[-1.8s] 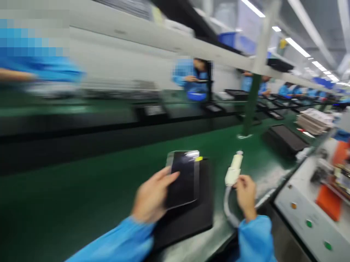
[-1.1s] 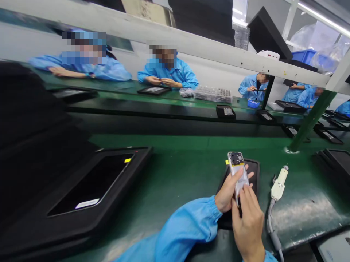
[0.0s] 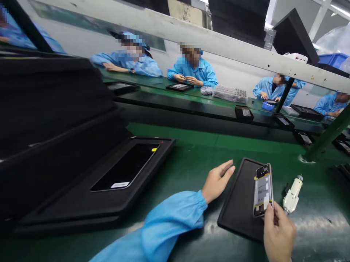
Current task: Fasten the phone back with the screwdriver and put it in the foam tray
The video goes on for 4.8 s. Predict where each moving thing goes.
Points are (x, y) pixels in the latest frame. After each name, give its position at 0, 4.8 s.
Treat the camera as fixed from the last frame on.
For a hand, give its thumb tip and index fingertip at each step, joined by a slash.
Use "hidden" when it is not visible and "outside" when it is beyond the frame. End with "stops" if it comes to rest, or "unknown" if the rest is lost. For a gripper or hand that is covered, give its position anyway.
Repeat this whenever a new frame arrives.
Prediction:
smartphone with exposed back and yellow tab: (263, 191) (252, 178)
left hand: (238, 169)/(236, 164) (244, 203)/(265, 188)
right hand: (265, 204)/(263, 202) (292, 206)/(293, 202)

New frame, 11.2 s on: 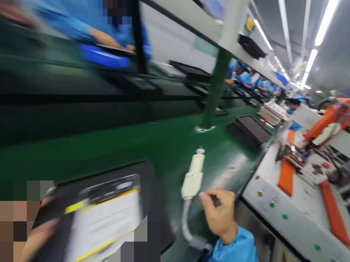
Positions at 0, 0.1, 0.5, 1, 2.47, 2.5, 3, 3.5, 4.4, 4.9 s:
smartphone with exposed back and yellow tab: (105, 218) (105, 218) (105, 218) (105, 218) (105, 218) (105, 218) (110, 236) outside outside outside
right hand: (207, 195)/(205, 199) (197, 197)/(194, 201) (195, 200)/(201, 199) (195, 201)/(206, 193) (159, 225)/(167, 204) (159, 228)/(165, 207) (168, 227)/(166, 211) unknown

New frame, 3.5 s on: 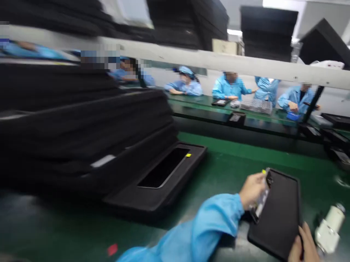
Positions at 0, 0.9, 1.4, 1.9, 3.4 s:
smartphone with exposed back and yellow tab: (262, 195) (272, 198) (271, 198) (287, 201) (174, 176)
black foam tray: (277, 213) (277, 213) (277, 213) (277, 213) (159, 188)

